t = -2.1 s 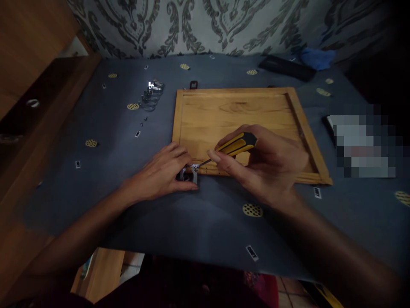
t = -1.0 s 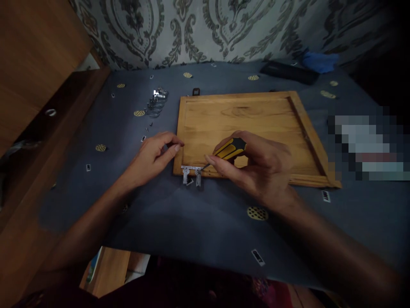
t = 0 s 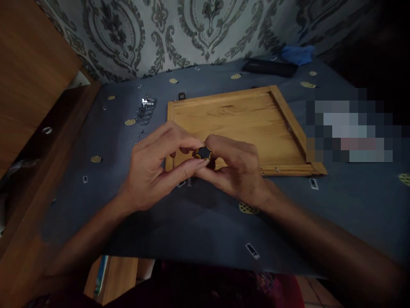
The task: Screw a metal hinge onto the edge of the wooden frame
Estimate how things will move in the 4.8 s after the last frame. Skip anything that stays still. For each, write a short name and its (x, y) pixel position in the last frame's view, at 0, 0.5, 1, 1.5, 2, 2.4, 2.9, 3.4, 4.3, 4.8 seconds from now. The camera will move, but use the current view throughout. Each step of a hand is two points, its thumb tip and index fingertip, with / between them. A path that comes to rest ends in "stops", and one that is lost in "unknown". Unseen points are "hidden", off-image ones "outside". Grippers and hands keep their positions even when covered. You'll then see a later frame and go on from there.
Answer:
yellow and black screwdriver: (202, 154) (199, 155) (195, 155) (193, 154) (179, 142) (178, 148) (181, 149) stops
left hand: (207, 155)/(203, 152) (197, 156)/(198, 157) (194, 156)/(194, 157) (193, 156)/(194, 153) (184, 134)/(184, 127) (183, 144)/(181, 136) (186, 147)/(186, 138) (190, 148)/(188, 142) (181, 148)/(183, 130) unknown
right hand: (187, 160)/(211, 170) (187, 186)/(190, 157) (186, 186)/(186, 167) (186, 187)/(186, 168) (185, 187)/(189, 172) (185, 188)/(188, 171) (185, 188)/(188, 171) (185, 188)/(188, 170) (181, 192)/(188, 172) (183, 193)/(188, 171)

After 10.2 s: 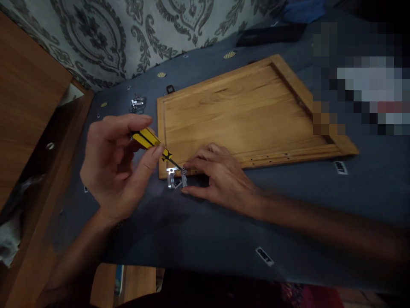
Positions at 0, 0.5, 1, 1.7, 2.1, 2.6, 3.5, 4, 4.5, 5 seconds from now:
yellow and black screwdriver: (153, 143) (158, 145) (159, 145) (159, 144) (159, 145) (156, 146) (156, 144) (163, 147) (161, 145) (138, 136)
left hand: (167, 145)/(154, 122) (165, 144)/(161, 119) (170, 146)/(166, 122) (169, 146)/(160, 120) (166, 148)/(163, 122) (165, 152)/(172, 112) (172, 147)/(162, 120) (173, 147)/(165, 124) (169, 148)/(169, 114) (142, 134)/(132, 98)

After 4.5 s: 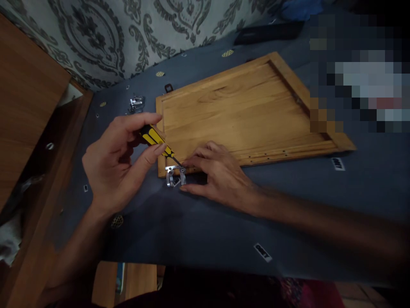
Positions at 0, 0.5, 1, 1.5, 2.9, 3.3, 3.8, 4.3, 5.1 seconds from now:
yellow and black screwdriver: (158, 142) (136, 134) (151, 139) (155, 140) (160, 144) (143, 137) (154, 143) (160, 145) (161, 146)
left hand: (167, 145)/(165, 111) (140, 131)/(128, 95) (158, 138)/(149, 109) (162, 141)/(159, 111) (171, 155)/(165, 116) (156, 141)/(141, 103) (162, 146)/(156, 114) (168, 152)/(162, 117) (172, 157)/(158, 122)

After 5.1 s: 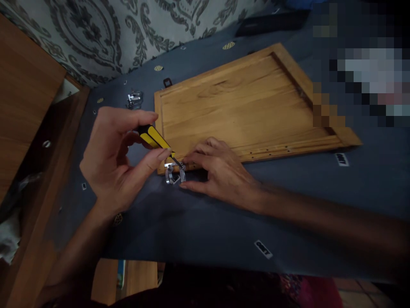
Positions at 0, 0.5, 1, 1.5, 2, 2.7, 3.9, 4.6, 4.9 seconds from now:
yellow and black screwdriver: (158, 142) (157, 140) (149, 139) (152, 139) (153, 142) (157, 143) (154, 139) (158, 146) (159, 148)
left hand: (170, 153)/(155, 115) (157, 142)/(154, 109) (152, 139)/(145, 103) (157, 142)/(151, 110) (163, 144)/(154, 114) (165, 146)/(163, 112) (159, 141)/(154, 110) (166, 150)/(159, 113) (170, 155)/(161, 118)

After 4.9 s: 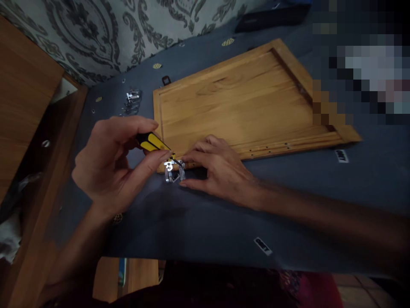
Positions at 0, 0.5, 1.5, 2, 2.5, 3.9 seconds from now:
yellow and black screwdriver: (158, 145) (156, 142) (158, 142) (157, 140) (143, 133) (157, 141)
left hand: (169, 153)/(159, 115) (164, 146)/(156, 110) (169, 148)/(165, 109) (164, 147)/(159, 111) (149, 135)/(134, 101) (162, 146)/(161, 118)

